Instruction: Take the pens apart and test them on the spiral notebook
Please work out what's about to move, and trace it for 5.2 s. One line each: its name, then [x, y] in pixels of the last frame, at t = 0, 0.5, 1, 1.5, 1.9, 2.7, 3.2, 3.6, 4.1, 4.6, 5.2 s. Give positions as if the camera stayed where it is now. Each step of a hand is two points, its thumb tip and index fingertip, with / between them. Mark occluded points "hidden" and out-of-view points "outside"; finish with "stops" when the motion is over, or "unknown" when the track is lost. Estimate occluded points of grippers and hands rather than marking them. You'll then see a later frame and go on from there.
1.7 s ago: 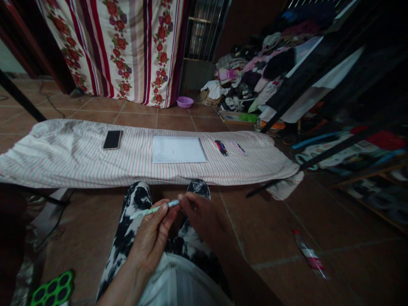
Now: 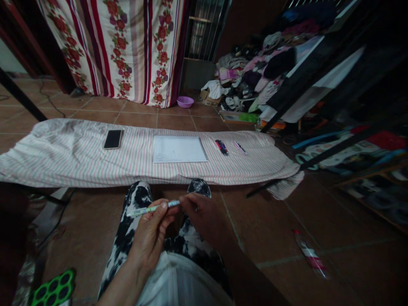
light blue and green pen: [156, 208] [158, 210] [156, 209] [156, 208] [157, 209] [156, 211] [155, 215] stops
left hand: [170, 204]/[166, 201] [172, 205]/[170, 204] [169, 204]/[166, 203] [165, 204]/[163, 202] [167, 204]/[164, 204] [172, 207]/[169, 207] [173, 211]/[171, 209] [173, 213]/[170, 211] [171, 210]/[169, 209] [166, 206]/[164, 207] [170, 212]/[168, 211]
right hand: [182, 198]/[183, 211] [183, 196]/[187, 218] [183, 195]/[184, 215] [184, 206]/[180, 198] [182, 205]/[179, 204] [183, 201]/[187, 217] [182, 199]/[187, 227] [181, 200]/[188, 229] [179, 202]/[183, 210] [180, 213]/[178, 208] [183, 212]/[182, 220]

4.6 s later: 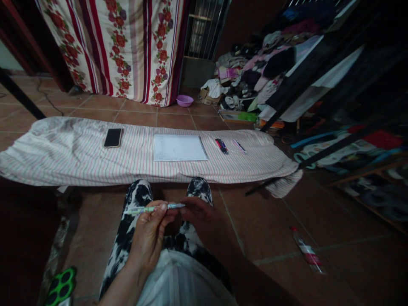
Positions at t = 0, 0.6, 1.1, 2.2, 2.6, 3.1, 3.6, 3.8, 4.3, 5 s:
left hand: [168, 203]/[166, 205] [172, 209]/[170, 208] [175, 212]/[173, 210] [172, 214]/[171, 211] [169, 208]/[168, 206] [167, 200]/[164, 198] [172, 204]/[168, 202] [172, 207]/[169, 204] [174, 208]/[172, 206] [166, 203]/[164, 202]
right hand: [182, 210]/[179, 205] [185, 209]/[184, 217] [186, 208]/[190, 225] [178, 199]/[181, 215] [179, 207]/[178, 207] [177, 198]/[173, 198] [179, 197]/[183, 211] [180, 197]/[185, 212] [181, 192]/[185, 220] [180, 204]/[177, 197]

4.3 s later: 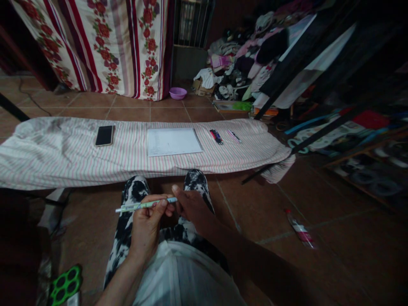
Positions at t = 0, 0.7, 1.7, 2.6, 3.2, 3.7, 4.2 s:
light blue and green pen: [147, 205] [145, 202] [147, 204] [151, 201] [165, 193] [165, 203] [164, 204]
left hand: [168, 201]/[166, 198] [160, 196]/[157, 196] [166, 199]/[164, 198] [162, 195]/[161, 197] [166, 205]/[167, 202] [162, 217]/[163, 203] [160, 212]/[164, 203]
right hand: [174, 185]/[180, 211] [173, 197]/[171, 190] [175, 193]/[179, 207] [171, 201]/[169, 195] [183, 192]/[182, 188] [182, 198]/[180, 194] [180, 195]/[175, 189]

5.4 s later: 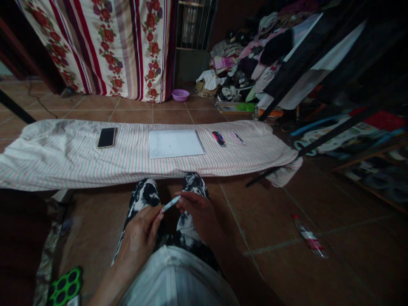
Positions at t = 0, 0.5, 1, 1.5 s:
right hand: [179, 199]/[174, 195] [179, 199]/[175, 195] [179, 198]/[181, 205] [179, 195]/[180, 207]

